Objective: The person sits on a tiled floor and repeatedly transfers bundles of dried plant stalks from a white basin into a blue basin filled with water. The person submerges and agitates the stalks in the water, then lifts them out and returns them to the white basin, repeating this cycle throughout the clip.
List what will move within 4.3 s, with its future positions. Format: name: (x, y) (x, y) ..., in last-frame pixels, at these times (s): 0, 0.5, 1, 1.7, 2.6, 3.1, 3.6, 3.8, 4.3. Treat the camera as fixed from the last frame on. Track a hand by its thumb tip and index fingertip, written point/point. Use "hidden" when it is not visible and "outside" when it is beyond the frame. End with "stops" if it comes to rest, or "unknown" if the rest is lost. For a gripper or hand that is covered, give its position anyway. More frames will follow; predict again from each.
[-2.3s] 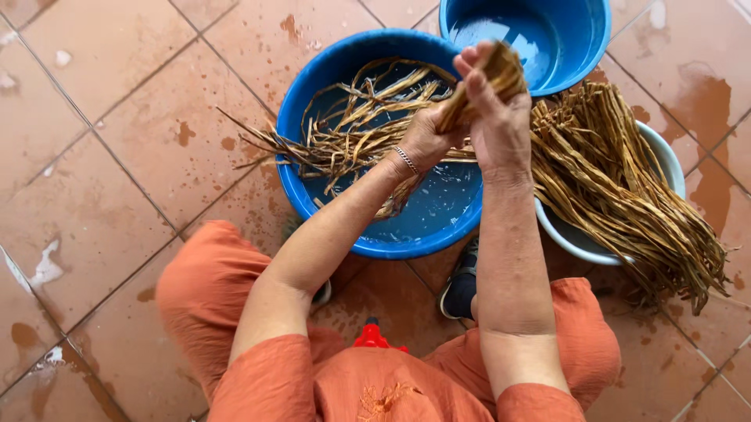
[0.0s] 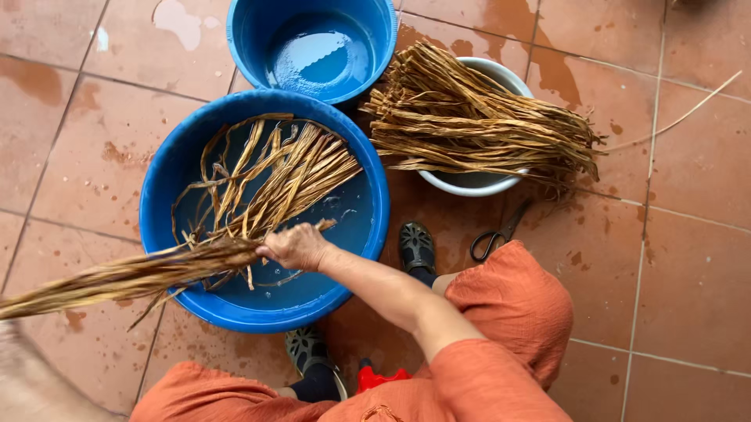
long bundle of dried stalks: (147, 274) (280, 159) (493, 143) (482, 133) stops
small bunch of wet stalks: hidden hidden hidden hidden (324, 211) (321, 211) (326, 204) (322, 202) (350, 204)
right hand: (258, 255)/(279, 251) (435, 147)/(440, 145) (580, 154)/(599, 123) (335, 214)/(332, 203) (342, 199)/(343, 202) (344, 201)/(352, 196) (329, 190)/(323, 192) (331, 195)/(318, 198) (354, 171)/(347, 180)

